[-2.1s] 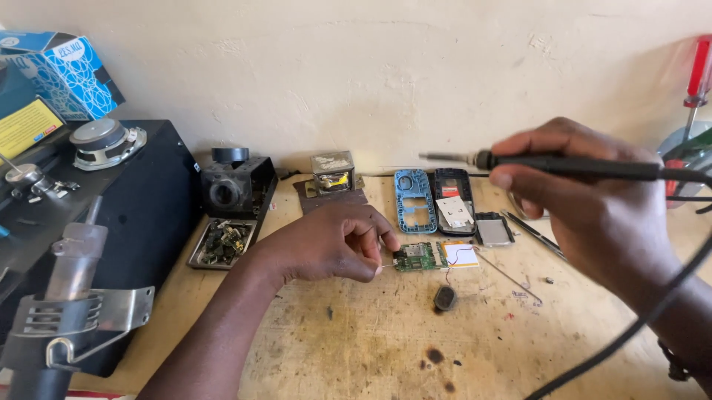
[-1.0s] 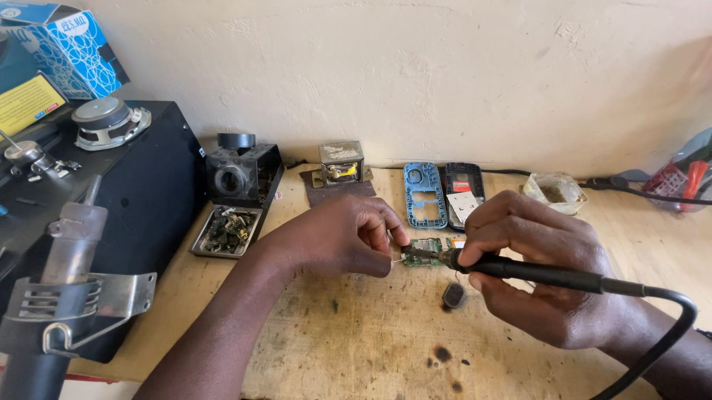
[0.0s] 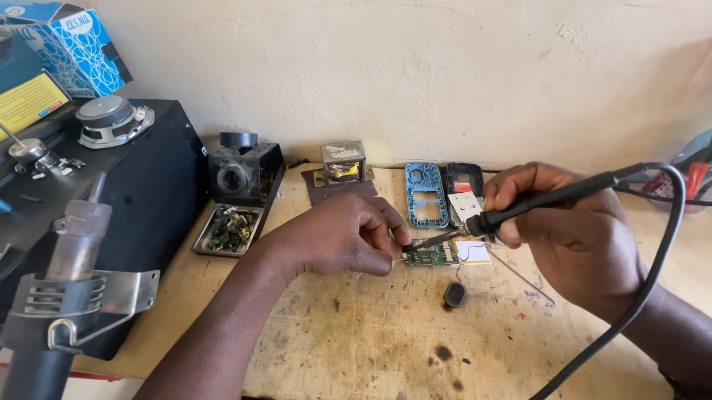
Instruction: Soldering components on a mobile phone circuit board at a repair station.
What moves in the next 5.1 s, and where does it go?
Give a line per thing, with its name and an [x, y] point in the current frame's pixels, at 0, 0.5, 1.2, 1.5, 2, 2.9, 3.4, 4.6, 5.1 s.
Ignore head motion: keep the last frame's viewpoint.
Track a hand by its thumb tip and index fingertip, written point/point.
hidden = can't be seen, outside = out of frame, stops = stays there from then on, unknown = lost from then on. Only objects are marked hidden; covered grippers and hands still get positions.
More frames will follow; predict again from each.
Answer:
black soldering iron: [517, 208] [507, 199] [506, 248] [502, 260] [501, 261] [499, 283] [497, 286] [496, 291] [512, 282]
right hand: [508, 231]/[502, 210] [497, 218]/[486, 198] [478, 261]/[492, 263] [478, 267]/[486, 271] [477, 267]/[485, 274] [477, 283]/[473, 295] [476, 284]/[472, 296] [476, 286]/[472, 301] [487, 284]/[485, 296]

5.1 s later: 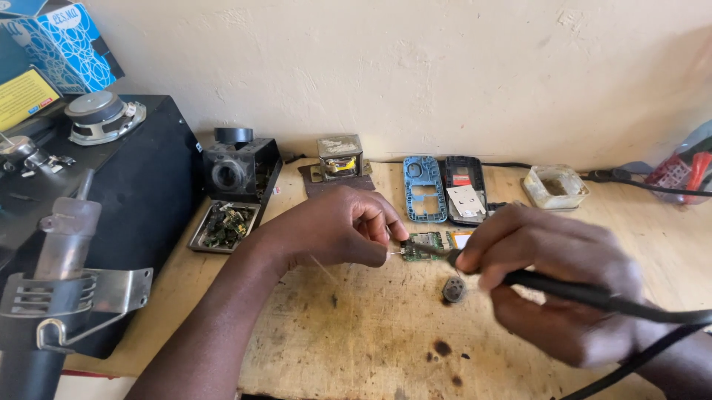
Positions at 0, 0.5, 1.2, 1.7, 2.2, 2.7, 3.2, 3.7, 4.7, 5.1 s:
black soldering iron: [512, 276] [534, 218] [527, 184] [523, 184] [502, 184] [513, 182] [511, 185] [512, 185] [523, 178] [523, 178]
green phone circuit board: [427, 246] [427, 246] [433, 245] [433, 244] [456, 226] [460, 233] [468, 239] [468, 241] [467, 214] [477, 216]
thin solder wire: [393, 253] hidden hidden [295, 224] stops
left hand: [382, 257]/[376, 257] [386, 223]/[387, 224] [411, 251]/[408, 234] [409, 263]/[406, 236] [426, 218]/[430, 194] [431, 205]/[444, 191] [433, 211]/[444, 201] [432, 211]/[444, 200] [448, 223]/[458, 208] [452, 236]/[466, 206]
right hand: [487, 279]/[484, 291] [500, 214]/[514, 210] [498, 191]/[511, 165] [496, 212]/[496, 162] [463, 221]/[461, 187] [474, 227]/[479, 181] [479, 229]/[485, 185] [481, 231]/[491, 187] [480, 233]/[495, 184] [480, 244]/[495, 184]

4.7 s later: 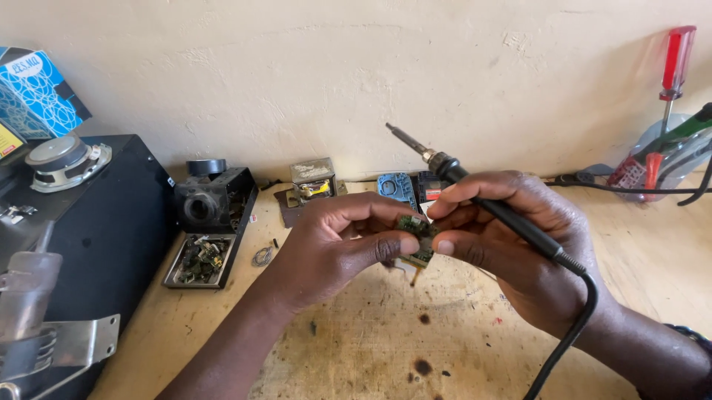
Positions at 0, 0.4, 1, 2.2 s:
green phone circuit board: [416, 239] [421, 242] [423, 251] [416, 256]
left hand: [413, 243]/[423, 226] [416, 256]/[425, 226] [411, 257]/[423, 241] [416, 269]/[425, 212]
right hand: [444, 250]/[453, 202] [444, 261]/[452, 203] [443, 270]/[453, 205] [445, 245]/[454, 203]

